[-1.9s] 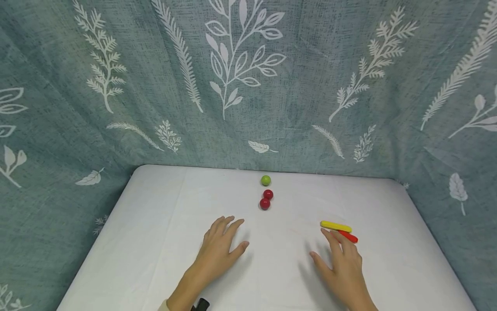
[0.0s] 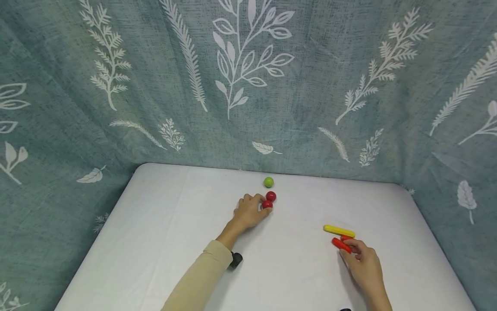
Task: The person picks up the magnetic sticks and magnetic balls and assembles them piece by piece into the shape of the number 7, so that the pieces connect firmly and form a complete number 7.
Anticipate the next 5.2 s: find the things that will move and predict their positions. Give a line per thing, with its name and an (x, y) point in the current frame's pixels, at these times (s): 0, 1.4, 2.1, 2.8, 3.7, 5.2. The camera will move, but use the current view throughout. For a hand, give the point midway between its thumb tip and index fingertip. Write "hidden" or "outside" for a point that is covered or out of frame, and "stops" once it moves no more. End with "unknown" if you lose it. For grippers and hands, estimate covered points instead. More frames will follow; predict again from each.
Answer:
red magnetic ball: (267, 205) (238, 216) (220, 231) stops
short red magnetic stick: (342, 245) (318, 237) (275, 228) (248, 230) (237, 232) (236, 232)
left hand: (273, 203) (246, 214) (228, 228) stops
right hand: (345, 242) (321, 234) (280, 226) (255, 228) (243, 229) (272, 202)

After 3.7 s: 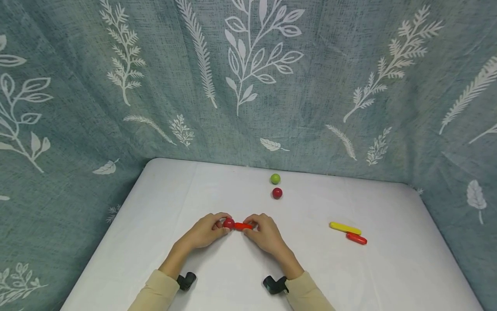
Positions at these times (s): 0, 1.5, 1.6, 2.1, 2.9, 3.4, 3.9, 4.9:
red magnetic ball: (277, 193) (277, 193) (277, 193) (277, 193) (276, 193) (276, 194) (270, 212) (258, 230)
right hand: (250, 224) (278, 198) (280, 196) (286, 191) (282, 192) (282, 194) (276, 211) (265, 229)

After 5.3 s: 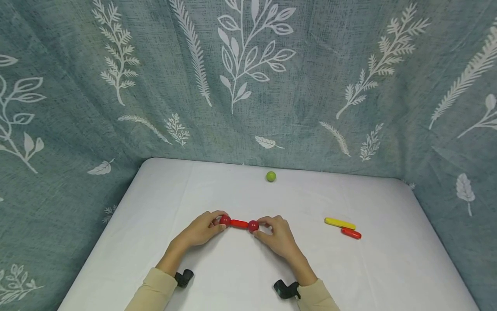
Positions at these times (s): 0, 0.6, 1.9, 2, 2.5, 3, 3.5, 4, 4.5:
right hand: (261, 225) (261, 224) (282, 224) (290, 225) (330, 226) (361, 226) (359, 230) stops

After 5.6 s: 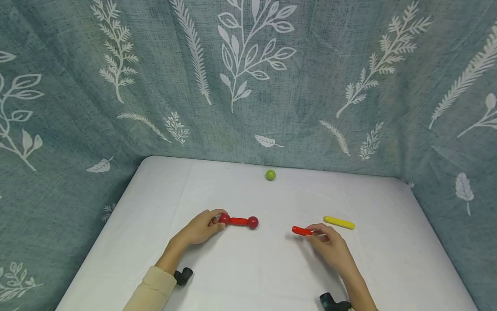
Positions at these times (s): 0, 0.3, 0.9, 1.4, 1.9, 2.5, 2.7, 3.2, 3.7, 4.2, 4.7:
short red magnetic stick: (302, 231) (286, 234) (251, 244) (226, 260) (218, 271) stops
right hand: (310, 229) (295, 232) (261, 242) (237, 257) (229, 266) (230, 268) (230, 268) (246, 253) (273, 242) (293, 235) (314, 229)

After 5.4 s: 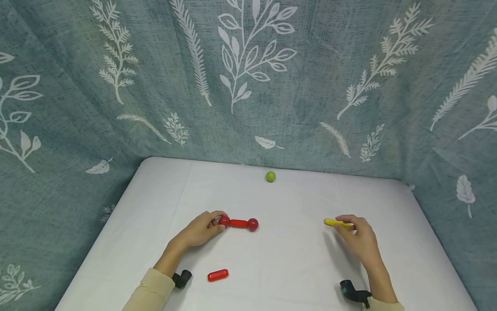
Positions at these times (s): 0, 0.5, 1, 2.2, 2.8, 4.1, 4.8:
long yellow magnetic stick: (339, 224) (339, 224) (338, 224) (320, 226) (291, 233) (249, 244) (245, 244)
right hand: (338, 220) (336, 216) (333, 220) (319, 215) (295, 221) (257, 233) (254, 234)

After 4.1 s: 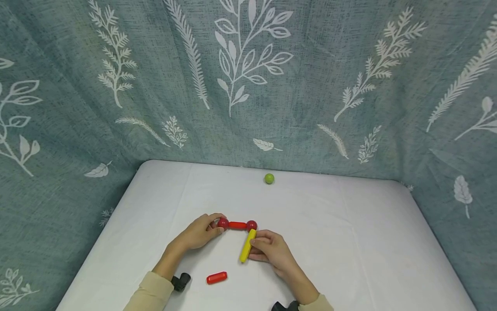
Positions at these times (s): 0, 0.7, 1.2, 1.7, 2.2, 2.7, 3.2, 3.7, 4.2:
short red magnetic stick: (217, 277) (217, 277) (217, 277) (217, 277) (217, 277) (217, 278) (219, 276) (227, 270) (230, 270)
left hand: (231, 222) (232, 222) (232, 222) (230, 222) (233, 259) (229, 276) (231, 274) (237, 269) (239, 268)

